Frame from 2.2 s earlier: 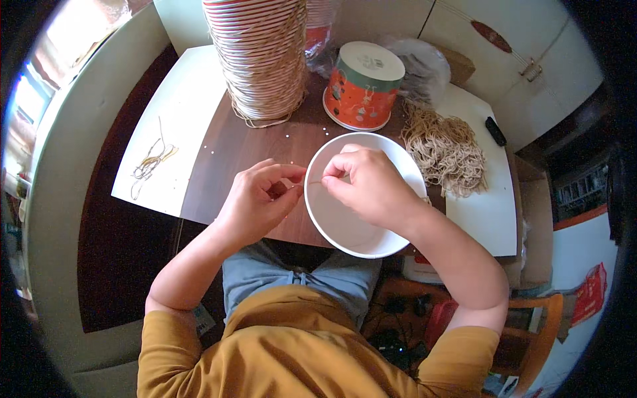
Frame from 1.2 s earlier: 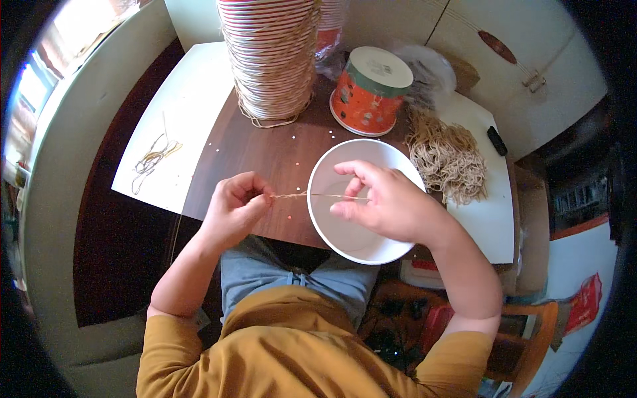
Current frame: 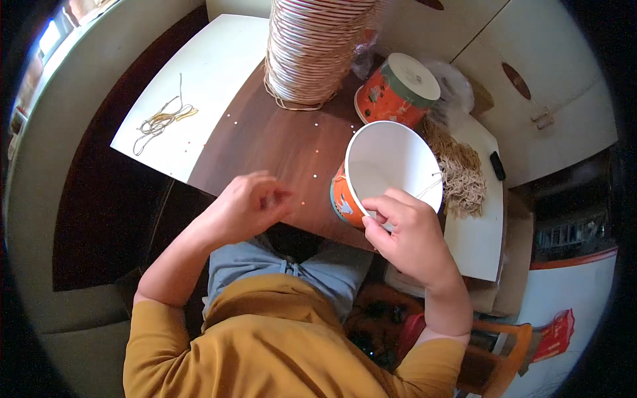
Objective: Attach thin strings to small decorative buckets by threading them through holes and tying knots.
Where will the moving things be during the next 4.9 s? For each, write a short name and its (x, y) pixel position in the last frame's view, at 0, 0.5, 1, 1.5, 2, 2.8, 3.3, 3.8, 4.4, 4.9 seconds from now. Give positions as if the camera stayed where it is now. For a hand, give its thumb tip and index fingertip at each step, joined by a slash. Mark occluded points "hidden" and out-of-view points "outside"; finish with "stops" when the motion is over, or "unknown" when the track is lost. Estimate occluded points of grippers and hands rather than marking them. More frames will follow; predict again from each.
orange paper bucket with white interior: (386, 177) (396, 170) (398, 163) (392, 159) (397, 164) (397, 165) (398, 167) (391, 176) (369, 195) (361, 194)
thin beige string: (426, 189) (347, 168) (352, 173) (366, 187) (356, 192) (350, 193) (354, 195) (351, 202) (347, 182) (341, 174)
left hand: (290, 213)/(289, 198) (333, 195)/(331, 193) (342, 187)/(340, 184) (343, 182)/(347, 182) (341, 176)/(348, 179) (338, 168)/(342, 165) (344, 172)/(349, 169) (345, 183)/(346, 183) (321, 166)/(323, 160) (318, 159)/(319, 149)
right hand: (370, 220)/(369, 209) (382, 212)/(387, 203) (387, 206)/(398, 199) (370, 215)/(380, 210) (363, 228)/(359, 210) (361, 201)/(368, 189) (355, 200)/(358, 198) (364, 210)/(366, 206) (348, 164)/(341, 157) (340, 157)/(335, 150)

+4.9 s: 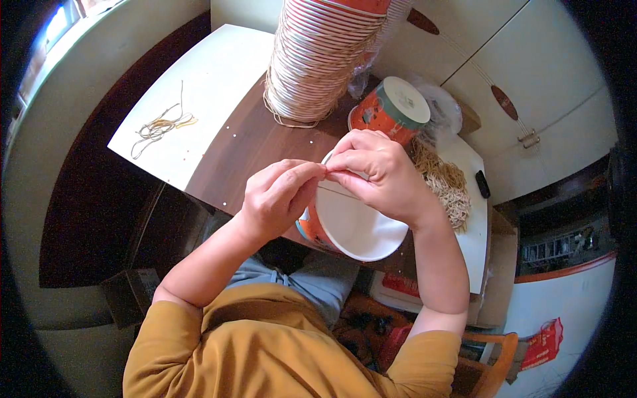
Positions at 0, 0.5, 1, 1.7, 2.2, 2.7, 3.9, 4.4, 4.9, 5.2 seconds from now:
orange paper bucket with white interior: (353, 211) (359, 216) (353, 211) (347, 211) (345, 207) (338, 207) (338, 194) (331, 190) (321, 206) (317, 207)
thin beige string: (336, 192) (349, 206) (322, 195) (320, 210) (316, 204) (297, 183) (295, 231) (297, 226) (300, 206) (298, 213)
left hand: (315, 177)/(318, 168) (320, 195)/(323, 181) (311, 178)/(308, 176) (302, 182)/(308, 177) (300, 182)/(299, 175) (284, 177)/(287, 179) (293, 207)/(294, 218) (280, 185)/(290, 189) (279, 181)/(276, 179) (270, 179)/(266, 177)
right hand: (336, 175)/(332, 169) (334, 187)/(331, 178) (325, 188)/(323, 178) (321, 183)/(321, 180) (312, 177)/(315, 177) (308, 182)/(307, 180) (308, 244)/(294, 236) (308, 197)/(304, 191) (284, 169)/(287, 166) (283, 180)/(281, 173)

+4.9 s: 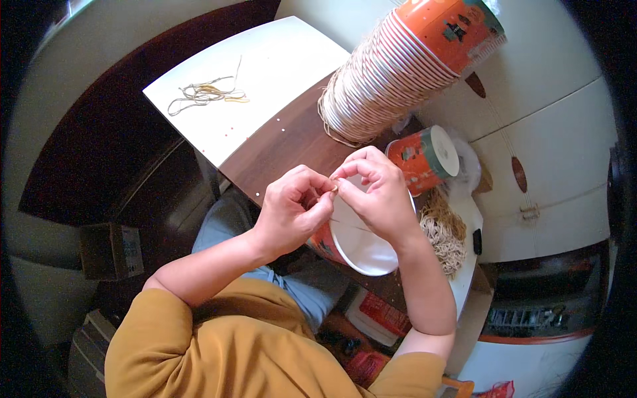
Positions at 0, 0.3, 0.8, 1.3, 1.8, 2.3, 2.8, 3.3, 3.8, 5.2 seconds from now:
orange paper bucket with white interior: (362, 227) (360, 228) (362, 232) (364, 236) (364, 236) (364, 237) (363, 246) (366, 256) (366, 258) (370, 265)
thin beige string: (343, 222) (340, 228) (332, 214) (327, 218) (333, 214) (330, 213) (339, 231) (340, 247) (340, 251) (335, 258)
left hand: (330, 193)/(328, 190) (323, 189)/(320, 186) (323, 191)/(326, 174) (326, 194)/(327, 197) (327, 204)/(330, 194) (323, 198)/(324, 191) (319, 195)/(324, 201) (325, 207)/(329, 211) (334, 218)/(338, 217) (326, 227)/(330, 226)
right hand: (339, 184)/(341, 181) (335, 193)/(334, 187) (335, 200)/(333, 195) (338, 204)/(339, 199) (339, 205)/(338, 200) (339, 204)/(337, 200) (344, 210)/(348, 205) (352, 209)/(358, 206) (357, 208)/(363, 205) (351, 222)/(352, 220)

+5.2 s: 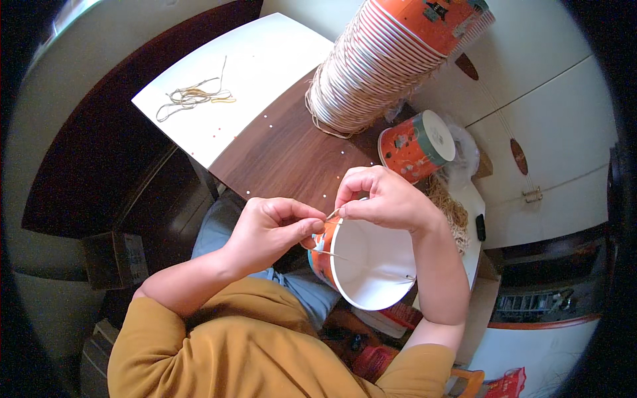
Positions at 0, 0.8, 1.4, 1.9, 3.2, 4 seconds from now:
orange paper bucket with white interior: (365, 259) (362, 258) (364, 260) (347, 285) (351, 201) hidden
thin beige string: (328, 253) (337, 259) (321, 253) (337, 220) (314, 259) (502, 151)
left hand: (317, 222)/(322, 220) (328, 222)/(331, 223) (310, 223)/(318, 208) (333, 218)/(342, 191) (283, 210)/(263, 161) unknown
right hand: (343, 215)/(345, 212) (342, 212)/(344, 211) (356, 209)/(351, 195) (343, 227)/(349, 223) (408, 219)/(413, 218) (592, 131)/(584, 76)

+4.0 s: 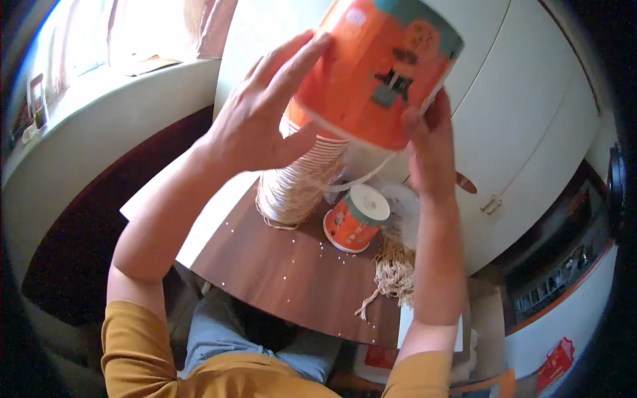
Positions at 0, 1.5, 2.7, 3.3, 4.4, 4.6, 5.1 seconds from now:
orange paper bucket with white interior: (376, 70) (314, 122) stops
orange paper bucket with white interior: (356, 218) (346, 213) (375, 250) (288, 257) (311, 238) stops
orange paper bucket with green base band: hidden (323, 231) (358, 199) (358, 212) stops
thin beige string: hidden hidden hidden hidden (429, 224) (415, 226) (395, 255)
left hand: (313, 116)/(326, 39) (320, 234)/(323, 233) (329, 211)/(325, 219) (270, 222)/(273, 216) (376, 266)/(385, 244) (378, 264)/(384, 247) (344, 286)/(336, 291)
right hand: (405, 112)/(423, 73) (369, 207)/(376, 205) (407, 279)/(400, 274) (396, 302)/(398, 301) (454, 213)/(445, 219) (450, 206)/(440, 212) (450, 220)/(446, 226)

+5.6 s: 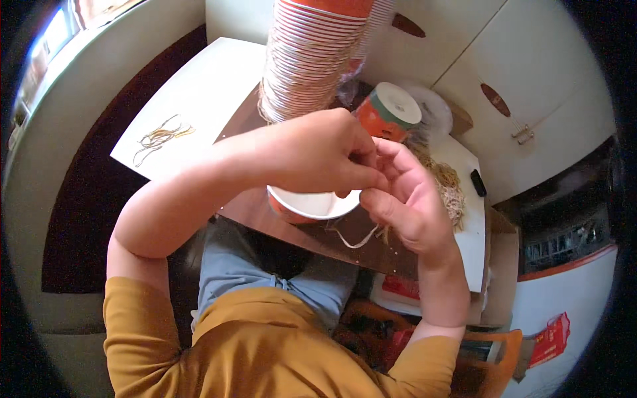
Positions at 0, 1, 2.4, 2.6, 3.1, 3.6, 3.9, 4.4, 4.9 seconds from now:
orange paper bucket with white interior: (311, 201) (311, 201) (305, 162) (306, 163) (305, 159) (287, 149) (275, 148) (276, 150) (297, 154)
thin beige string: (356, 245) (270, 160) (269, 162) (270, 162) (270, 161) (278, 176) (256, 189) (250, 186) (255, 193)
left hand: (377, 183)/(356, 187) (255, 164)/(257, 159) (259, 166)/(263, 158) (259, 167)/(263, 158) (260, 166)/(258, 163) (242, 201)/(245, 203) (244, 207)/(244, 203) (255, 186)/(250, 178) (248, 199)/(247, 199)
right hand: (362, 193)/(357, 141) (280, 161)/(280, 164) (274, 155)/(277, 167) (274, 157)/(277, 168) (274, 165)/(282, 157) (297, 206)/(300, 168) (301, 199)/(307, 185) (291, 204)/(294, 197) (296, 214)/(298, 206)

